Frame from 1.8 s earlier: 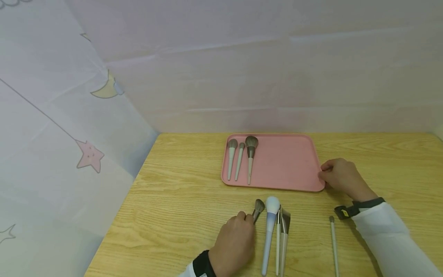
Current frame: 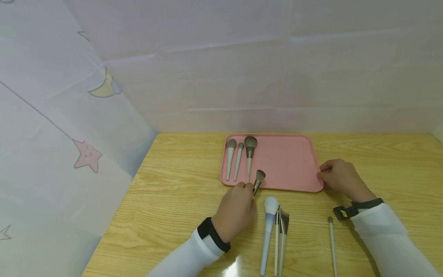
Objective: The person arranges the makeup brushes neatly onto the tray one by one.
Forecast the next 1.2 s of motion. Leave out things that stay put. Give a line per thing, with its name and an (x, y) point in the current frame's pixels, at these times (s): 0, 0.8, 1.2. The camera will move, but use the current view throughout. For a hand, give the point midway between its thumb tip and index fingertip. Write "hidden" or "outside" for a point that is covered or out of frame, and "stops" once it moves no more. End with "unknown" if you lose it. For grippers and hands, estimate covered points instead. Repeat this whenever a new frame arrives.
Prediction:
small round brush with dark ferrule: (257, 185) (264, 161) hidden
left hand: (255, 197) (264, 171) unknown

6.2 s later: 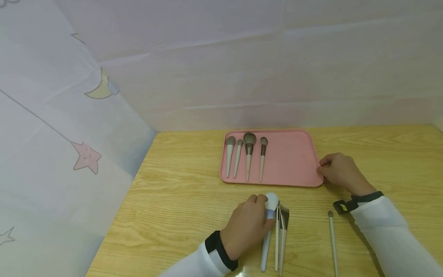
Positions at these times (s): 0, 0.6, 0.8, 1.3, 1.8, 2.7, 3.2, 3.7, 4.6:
pale blue brush with white bristles: (270, 217) (268, 221) (267, 217) (265, 216) (265, 215) (264, 198) (271, 178) (279, 161) hidden
left hand: (274, 212) (271, 225) (269, 225) (266, 226) (263, 223) (265, 201) (272, 183) (279, 168) unknown

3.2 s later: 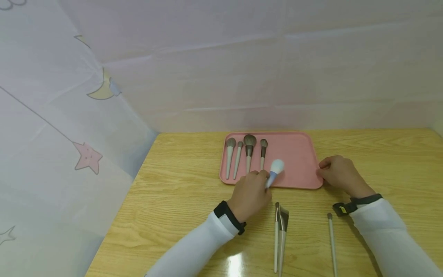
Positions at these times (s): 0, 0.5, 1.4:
pale blue brush with white bristles: (271, 180) (279, 163) hidden
left hand: (272, 184) (279, 169) unknown

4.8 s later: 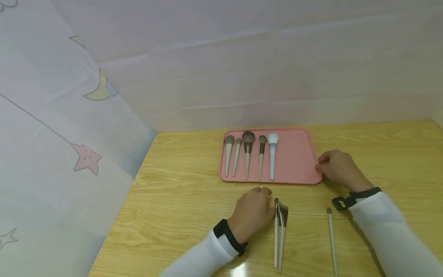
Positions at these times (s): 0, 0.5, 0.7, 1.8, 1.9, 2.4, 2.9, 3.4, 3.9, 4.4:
thin white brush with tiny tip: (276, 231) (276, 231) (276, 230) (264, 224) (264, 224) (265, 203) (269, 205) (269, 200) (275, 190) hidden
left hand: (277, 201) (280, 216) (280, 218) (268, 220) (268, 221) (268, 215) (267, 215) (265, 209) (270, 199) unknown

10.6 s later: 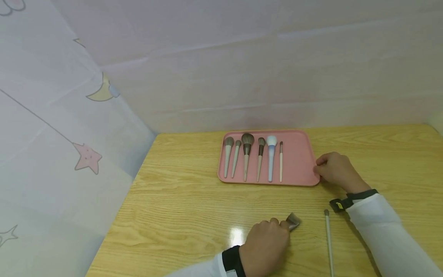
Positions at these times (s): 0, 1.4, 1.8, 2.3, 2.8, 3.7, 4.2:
flat angled makeup brush: (290, 224) (293, 227) (294, 227) (293, 228) (294, 218) (296, 180) (298, 167)
left hand: (286, 238) (290, 238) (289, 239) (288, 240) (288, 230) (297, 190) (299, 179)

